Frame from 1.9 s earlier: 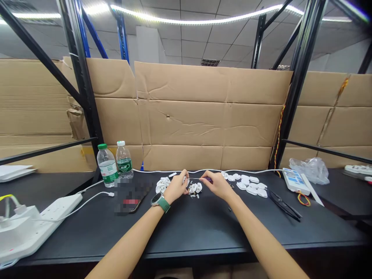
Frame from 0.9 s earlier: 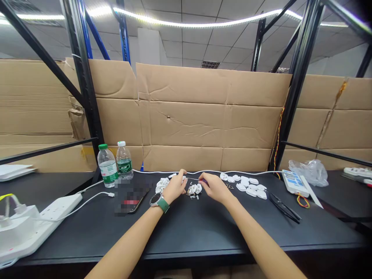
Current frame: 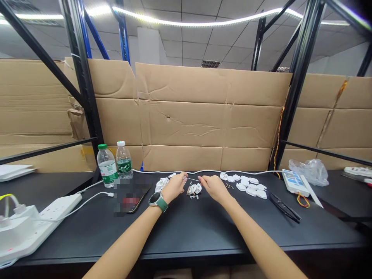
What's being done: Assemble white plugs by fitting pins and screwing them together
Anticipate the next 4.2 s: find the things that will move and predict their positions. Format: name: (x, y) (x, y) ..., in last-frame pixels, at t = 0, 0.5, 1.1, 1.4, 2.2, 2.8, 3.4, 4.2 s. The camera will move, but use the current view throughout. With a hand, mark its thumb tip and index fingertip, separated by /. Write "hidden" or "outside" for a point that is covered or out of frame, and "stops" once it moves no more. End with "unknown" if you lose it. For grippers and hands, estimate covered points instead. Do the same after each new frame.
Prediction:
purple-handled screwdriver: (200, 181) (200, 179) (199, 180) (204, 175) (207, 174) (207, 173) (209, 171) (206, 184)
white plug body: hidden hidden hidden hidden (173, 175) (174, 175) (181, 172) (188, 179)
left hand: (187, 179)/(189, 177) (188, 182)/(189, 176) (186, 181)/(188, 173) (180, 181)/(184, 172) (169, 179)/(174, 175) (173, 175)/(173, 176) (181, 173)/(180, 175) (189, 178)/(187, 179)
right hand: (200, 178)/(202, 186) (201, 180)/(200, 181) (200, 177)/(200, 186) (206, 173)/(207, 182) (208, 172)/(208, 181) (209, 173)/(209, 180) (210, 173)/(208, 174) (207, 186)/(202, 185)

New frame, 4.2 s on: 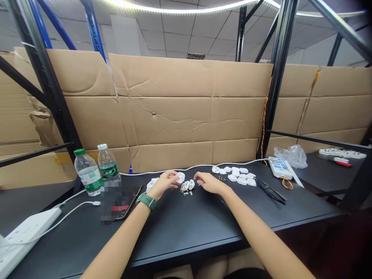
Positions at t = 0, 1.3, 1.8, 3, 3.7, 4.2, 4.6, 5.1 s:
white plug body: (180, 177) (181, 185) (177, 179) (177, 181) (181, 181) stops
bunch of white plug parts: (188, 185) (190, 184) (189, 185) (192, 179) stops
left hand: (181, 176)/(179, 177) (184, 184)/(185, 182) (180, 177)/(179, 174) (181, 180)/(181, 176) (185, 187)/(185, 177) (186, 187)/(184, 178) (184, 186)/(184, 177) (183, 186)/(184, 177)
right hand: (200, 181)/(195, 181) (196, 188)/(195, 187) (195, 181)/(190, 177) (191, 194)/(189, 194) (190, 183)/(188, 182) (191, 182)/(189, 183) (193, 189)/(188, 190) (194, 192)/(191, 194)

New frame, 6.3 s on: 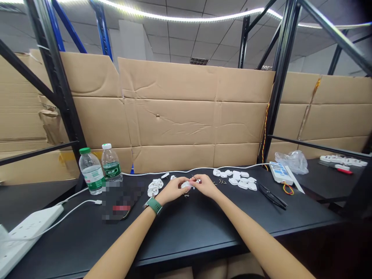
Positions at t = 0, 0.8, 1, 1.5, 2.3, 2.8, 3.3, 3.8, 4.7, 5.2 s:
left hand: (190, 188)/(193, 185) (192, 186)/(190, 185) (191, 184)/(189, 184) (189, 181)/(186, 180) (190, 181)/(185, 182) (191, 181)/(186, 184) (190, 182)/(188, 183) (192, 188)/(194, 185) stops

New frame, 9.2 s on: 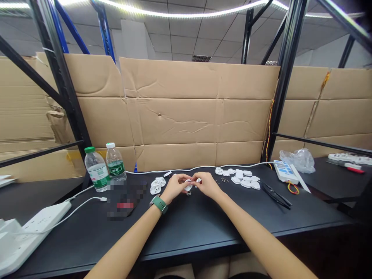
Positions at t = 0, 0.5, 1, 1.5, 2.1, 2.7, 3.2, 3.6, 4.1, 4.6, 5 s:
purple-handled screwdriver: hidden hidden hidden hidden (201, 167) (200, 172) (200, 172) (200, 171) (200, 172) (197, 174) (197, 177)
white plug body: (188, 185) (188, 186) (188, 186) (187, 186) (185, 183) (184, 184) (184, 185) (184, 185) (184, 184) (183, 185) (180, 182)
left hand: (193, 181)/(193, 181) (193, 180)/(193, 181) (193, 181)/(192, 181) (192, 181)/(192, 181) (187, 180)/(189, 179) (185, 180)/(188, 181) (186, 180)/(188, 181) (186, 180)/(188, 181) (186, 181)/(189, 181) (183, 180)/(186, 179) (182, 178)/(184, 178)
right hand: (191, 183)/(191, 184) (192, 183)/(191, 183) (191, 183)/(191, 184) (192, 183)/(193, 183) (202, 166)/(201, 167) (200, 169)/(200, 175) (199, 170)/(199, 176) (200, 169)/(200, 175) (199, 170)/(199, 176) (198, 175)/(196, 176) (195, 176)/(199, 179)

